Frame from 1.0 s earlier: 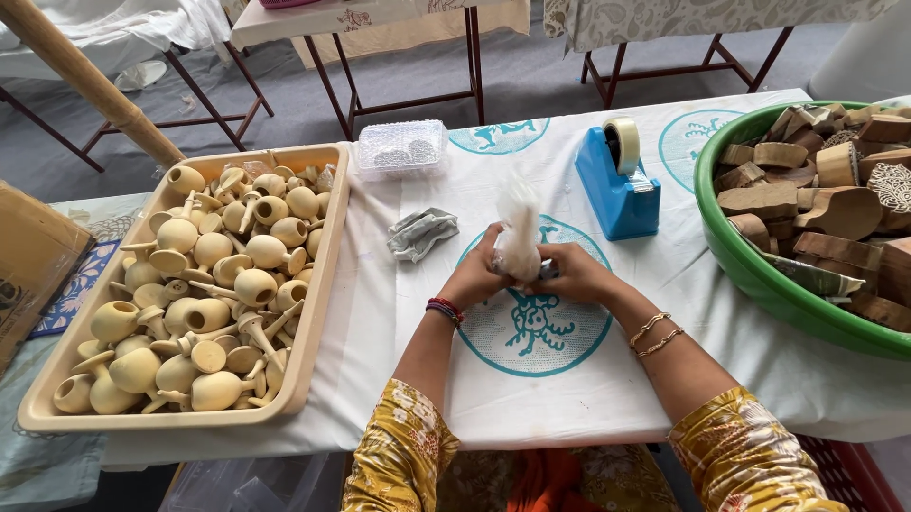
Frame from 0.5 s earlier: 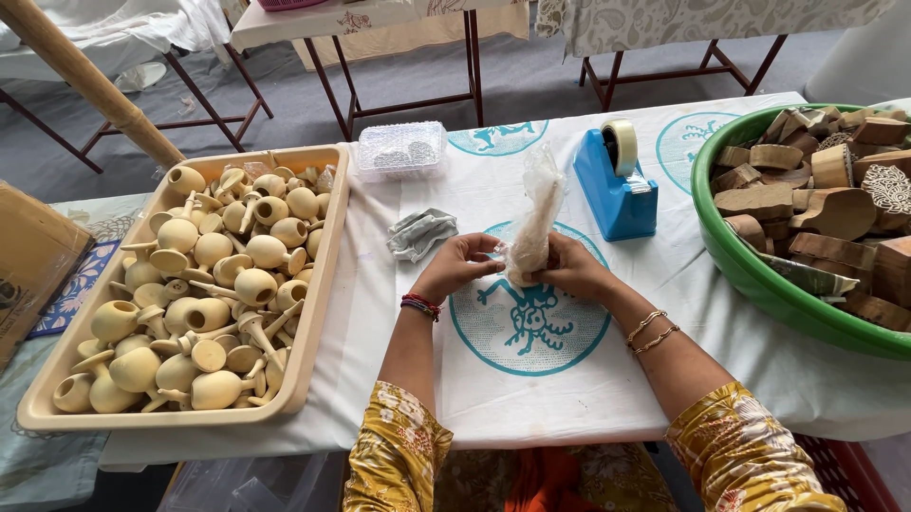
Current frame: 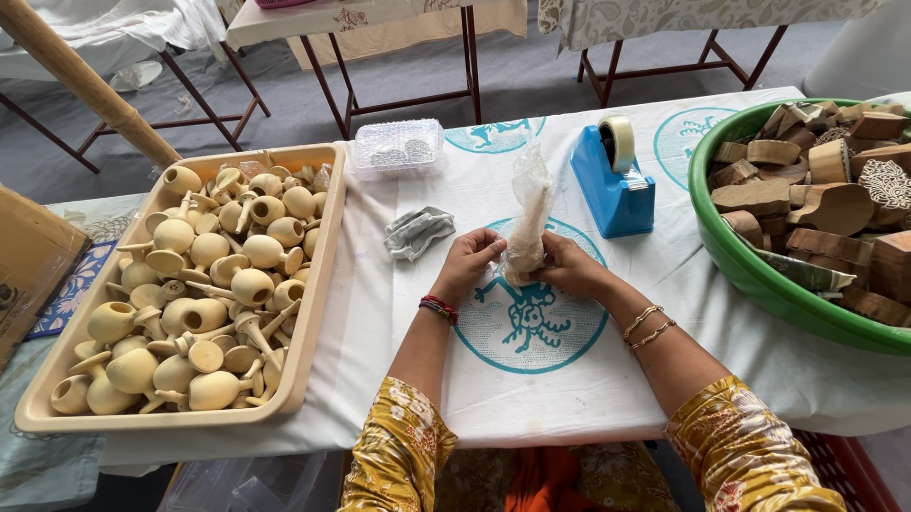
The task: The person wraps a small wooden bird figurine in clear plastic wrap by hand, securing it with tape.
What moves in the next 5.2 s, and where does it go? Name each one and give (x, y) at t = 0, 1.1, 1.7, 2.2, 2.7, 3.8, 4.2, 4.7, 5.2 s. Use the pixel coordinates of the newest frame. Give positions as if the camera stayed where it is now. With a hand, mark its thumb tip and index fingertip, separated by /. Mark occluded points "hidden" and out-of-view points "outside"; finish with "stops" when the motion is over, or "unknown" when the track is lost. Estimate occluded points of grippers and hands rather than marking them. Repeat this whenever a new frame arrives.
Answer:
wooden bird figurine in clear plastic wrap: (527, 236) (526, 232) (526, 238) (523, 253) (515, 244) (500, 237) (506, 241) (505, 240) (515, 243)
left hand: (504, 242)/(506, 246) (506, 248)/(503, 248) (495, 246)/(492, 248) (509, 243)/(499, 229) (463, 223)/(466, 195) (487, 210)/(489, 187) (487, 210)/(504, 200) (481, 201)/(489, 196) (492, 218)/(501, 212)
right hand: (525, 279)/(519, 242) (523, 270)/(521, 235) (525, 274)/(519, 240) (529, 285)/(513, 241) (517, 278)/(524, 211) (514, 276)/(497, 226) (515, 274)/(500, 226) (513, 277)/(499, 230) (518, 277)/(508, 221)

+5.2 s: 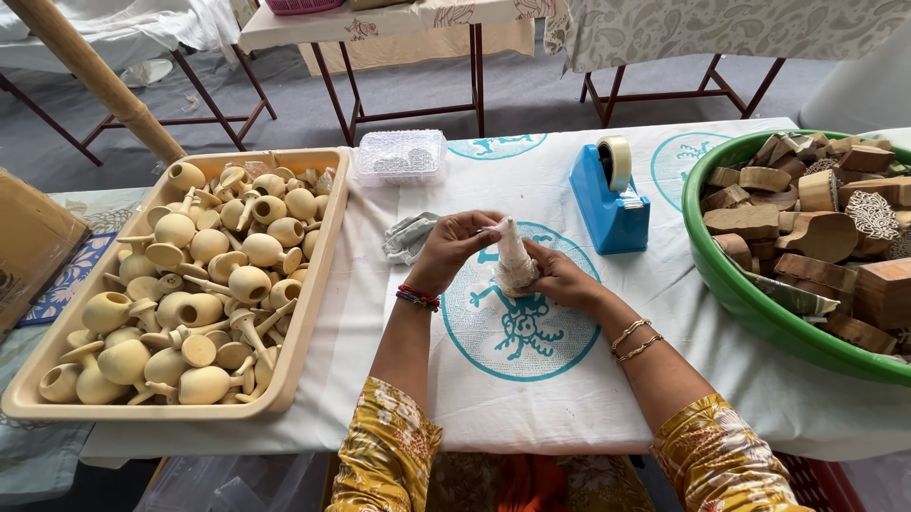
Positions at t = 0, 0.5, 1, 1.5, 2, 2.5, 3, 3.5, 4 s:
left hand: (494, 234)/(502, 228) (503, 219)/(507, 219) (510, 230)/(519, 235) (509, 234)/(525, 233) (524, 243)/(534, 214) (508, 240)/(520, 251) (511, 231)/(527, 237) (502, 235)/(513, 253) (547, 258)/(544, 267)
right hand: (516, 293)/(509, 237) (517, 291)/(508, 242) (523, 292)/(510, 252) (524, 289)/(511, 254) (524, 291)/(510, 265) (523, 292)/(507, 263) (524, 288)/(510, 261) (523, 290)/(508, 266) (528, 282)/(524, 264)

